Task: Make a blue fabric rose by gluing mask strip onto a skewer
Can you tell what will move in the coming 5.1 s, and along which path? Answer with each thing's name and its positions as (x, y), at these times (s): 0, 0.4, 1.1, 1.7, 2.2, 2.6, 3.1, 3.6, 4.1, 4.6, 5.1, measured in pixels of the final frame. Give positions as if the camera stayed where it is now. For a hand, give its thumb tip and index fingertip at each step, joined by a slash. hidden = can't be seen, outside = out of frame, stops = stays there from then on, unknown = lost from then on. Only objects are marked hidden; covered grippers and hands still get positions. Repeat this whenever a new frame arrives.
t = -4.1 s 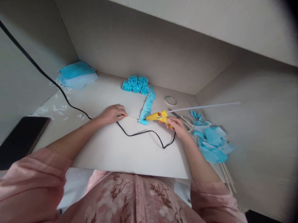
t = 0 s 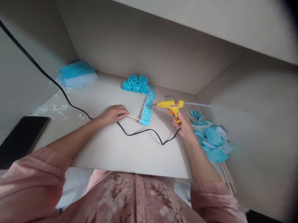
yellow hot glue gun: (172, 106) (172, 106) (169, 108) (165, 111) (167, 109) (170, 106) (165, 110) (163, 114) stops
right hand: (177, 112)/(174, 116) (178, 112)/(174, 116) (174, 114)/(170, 118) (169, 116)/(165, 117) (171, 115)/(168, 117) (174, 113)/(172, 117) (169, 117)/(166, 118) (165, 121)/(162, 121) (164, 121)/(161, 121) (168, 120)/(164, 121) (167, 119)/(163, 120)

